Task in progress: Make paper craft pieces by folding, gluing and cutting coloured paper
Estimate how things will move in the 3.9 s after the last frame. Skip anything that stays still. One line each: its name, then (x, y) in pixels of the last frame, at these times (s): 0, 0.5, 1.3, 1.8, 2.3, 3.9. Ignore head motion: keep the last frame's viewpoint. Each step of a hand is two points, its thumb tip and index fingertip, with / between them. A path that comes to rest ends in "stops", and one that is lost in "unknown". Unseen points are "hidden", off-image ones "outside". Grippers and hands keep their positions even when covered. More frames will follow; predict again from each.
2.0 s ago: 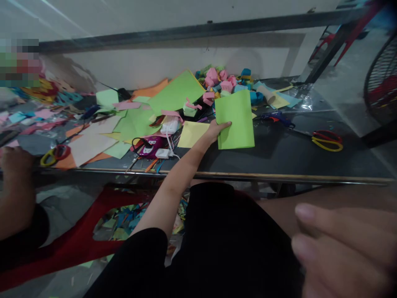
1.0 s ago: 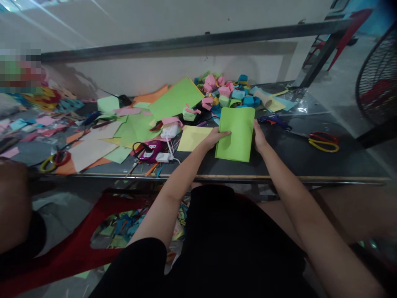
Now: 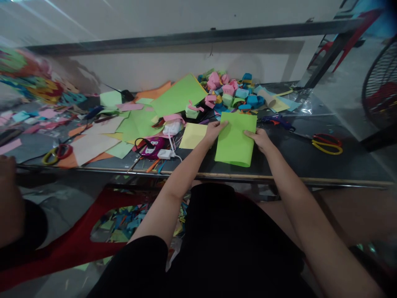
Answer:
green paper sheet: (236, 138) (236, 139) (237, 141) (236, 139) (237, 142) (229, 128)
left hand: (229, 121)/(226, 126) (230, 121)/(223, 128) (232, 122)/(224, 129) (229, 120)/(220, 128) (232, 123)/(218, 130) (213, 111)/(214, 114)
right hand: (241, 132)/(244, 131) (246, 125)/(247, 128) (246, 126)/(248, 132) (247, 126)/(249, 133) (253, 122)/(252, 130) (239, 133)/(243, 137)

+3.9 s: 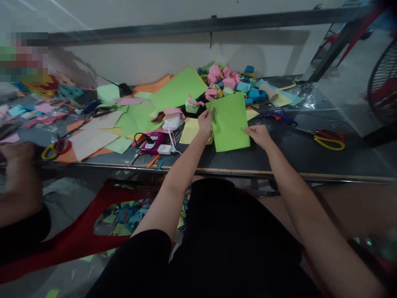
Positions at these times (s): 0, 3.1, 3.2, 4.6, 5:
green paper sheet: (230, 123) (221, 107) (228, 117) stops
left hand: (214, 105)/(215, 109) (215, 113)/(217, 113) stops
right hand: (240, 128)/(244, 132) (242, 88)/(222, 106) (249, 95)/(243, 109) (209, 197)/(206, 196) (219, 202)/(213, 195)

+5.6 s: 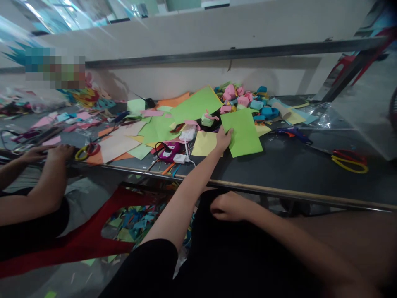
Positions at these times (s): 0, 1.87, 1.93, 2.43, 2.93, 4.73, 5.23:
green paper sheet: (242, 132) (248, 125) (246, 123) (242, 118) (237, 115) (240, 118) (248, 121)
right hand: (217, 212)/(216, 212) (254, 134)/(261, 144) (252, 135)/(258, 145) (254, 134)/(258, 146) (236, 163)/(227, 171) (267, 130)/(263, 142) (260, 133)/(265, 144)

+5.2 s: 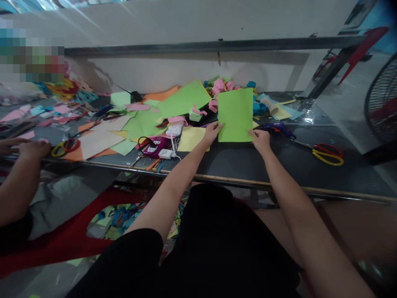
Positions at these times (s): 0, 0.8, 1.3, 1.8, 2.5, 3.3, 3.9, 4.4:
green paper sheet: (236, 116) (237, 117) (243, 109) (237, 111) (247, 120) stops
left hand: (225, 122)/(223, 125) (224, 121)/(223, 125) (242, 134)/(239, 138) (241, 133)/(239, 140) (244, 141)/(239, 147) (242, 140)/(238, 147) (241, 137)/(238, 144) (242, 141)/(240, 148)
right hand: (246, 128)/(252, 139) (247, 128)/(249, 137) (248, 125)/(244, 130) (243, 126)/(242, 135) (269, 123)/(267, 123) (259, 121)/(258, 134) (254, 127)/(254, 138) unknown

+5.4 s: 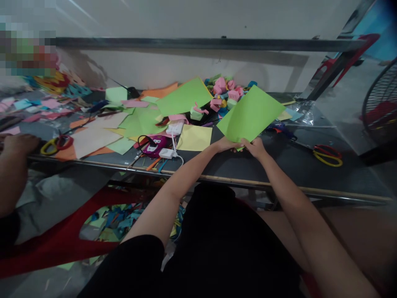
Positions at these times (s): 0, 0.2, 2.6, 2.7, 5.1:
green paper sheet: (250, 116) (248, 116) (251, 126) (250, 126) (237, 149)
left hand: (247, 147)/(242, 148) (245, 149)/(242, 148) (241, 155)/(239, 149) (241, 155)/(239, 149) (210, 135)/(213, 124)
right hand: (239, 140)/(245, 149) (242, 136)/(246, 148) (276, 124)/(261, 123) (280, 124)/(264, 124) (241, 144)/(242, 141)

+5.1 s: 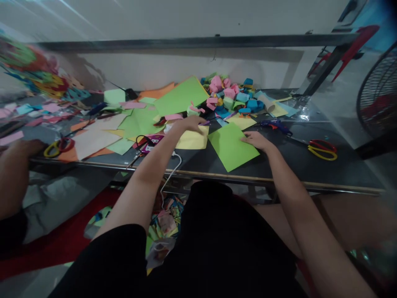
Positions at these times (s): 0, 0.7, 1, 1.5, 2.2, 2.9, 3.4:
green paper sheet: (233, 147) (232, 146) (238, 150) (248, 136) (256, 127) (256, 124) (254, 123)
pale yellow paper sheet: (192, 137) (213, 126) (224, 138) (230, 131) (235, 126) (234, 123) (232, 121)
left hand: (206, 133)/(209, 122) (221, 121)/(218, 124) (226, 125)/(221, 122) (222, 116)/(218, 119) (227, 129)/(224, 127) (227, 127)/(225, 124) (224, 120)/(222, 118)
right hand: (237, 141)/(238, 138) (237, 140)/(236, 139) (243, 130)/(241, 135) (242, 134)/(246, 131) (245, 131)/(250, 128) (247, 130)/(253, 125) (246, 131)/(253, 126)

